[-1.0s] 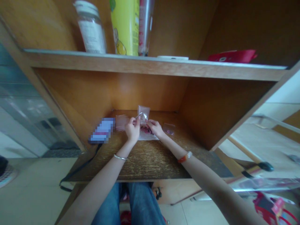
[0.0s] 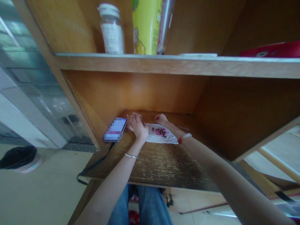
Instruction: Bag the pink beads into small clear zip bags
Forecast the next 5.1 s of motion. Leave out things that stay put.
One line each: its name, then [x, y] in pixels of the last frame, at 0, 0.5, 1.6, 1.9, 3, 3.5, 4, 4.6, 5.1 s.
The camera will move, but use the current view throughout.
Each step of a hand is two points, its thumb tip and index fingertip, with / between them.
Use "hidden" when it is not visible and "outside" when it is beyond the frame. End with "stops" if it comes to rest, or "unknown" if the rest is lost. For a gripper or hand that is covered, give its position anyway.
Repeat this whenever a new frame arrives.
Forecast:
small clear zip bag: [183, 132] [183, 132] [183, 121] [167, 121] [170, 124] [171, 126] [169, 125] [165, 126] [166, 126]
left hand: [143, 124]/[139, 114] [147, 126]/[141, 119] [157, 124]/[154, 115] [161, 124]/[156, 112] [164, 127]/[166, 122] [163, 127]/[166, 124] [166, 130]/[165, 130] [162, 127]/[162, 131] [163, 127]/[163, 132]
right hand: [156, 121]/[156, 120] [154, 124]/[154, 123] [184, 119]/[183, 123] [174, 120]/[168, 119] [167, 122]/[166, 123] [166, 125]/[165, 126] [167, 125]/[165, 130] [165, 127]/[163, 133] [165, 128]/[164, 132]

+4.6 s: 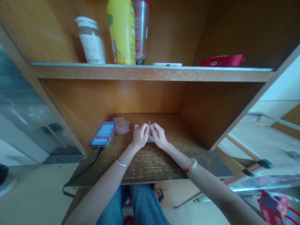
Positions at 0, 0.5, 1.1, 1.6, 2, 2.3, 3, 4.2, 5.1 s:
small clear zip bag: [150, 126] [151, 125] [148, 125] [149, 125] [152, 125] [153, 125] [156, 125] [156, 122] [158, 123]
left hand: [148, 127]/[149, 131] [149, 127]/[149, 131] [147, 126]/[148, 128] [149, 127]/[150, 128] [149, 127]/[149, 128] [149, 127]/[149, 128] [148, 127]/[151, 126] [149, 129]/[150, 128] [152, 136]/[149, 127]
right hand: [150, 127]/[150, 132] [151, 127]/[151, 131] [149, 129]/[149, 131] [150, 127]/[152, 132] [151, 126]/[150, 130] [150, 127]/[150, 129] [152, 126]/[151, 128] [154, 122]/[152, 123] [153, 128]/[158, 122]

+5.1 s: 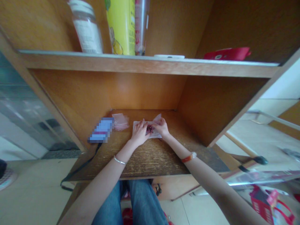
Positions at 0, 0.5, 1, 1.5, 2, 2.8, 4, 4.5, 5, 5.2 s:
small clear zip bag: [157, 119] [155, 116] [149, 115] [146, 113] [147, 112] [145, 113] [141, 111] [119, 120] stops
left hand: [150, 132]/[148, 123] [149, 125]/[150, 123] [146, 120]/[145, 120] [142, 118]/[141, 120] [143, 119]/[142, 121] [146, 120]/[146, 122] [138, 117]/[135, 119] [133, 175]/[133, 166] [140, 224]/[142, 207] outside/[143, 224]
right hand: [152, 124]/[157, 118] [150, 122]/[157, 112] [149, 121]/[149, 119] [151, 121]/[150, 122] [153, 119]/[152, 121] [150, 121]/[150, 122] [139, 118]/[138, 119] [121, 122]/[125, 119] [132, 196]/[124, 193] [147, 211]/[140, 202]

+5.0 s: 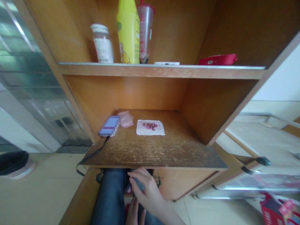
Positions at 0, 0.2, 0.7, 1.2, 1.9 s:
left hand: [141, 210]/[143, 196] [141, 218]/[144, 211] [140, 206]/[142, 206] [137, 214]/[142, 212] [139, 203]/[138, 193]
right hand: [135, 179]/[128, 175] [148, 198]/[142, 190] [152, 195]/[150, 195] [155, 209]/[149, 211] [148, 200]/[146, 204]

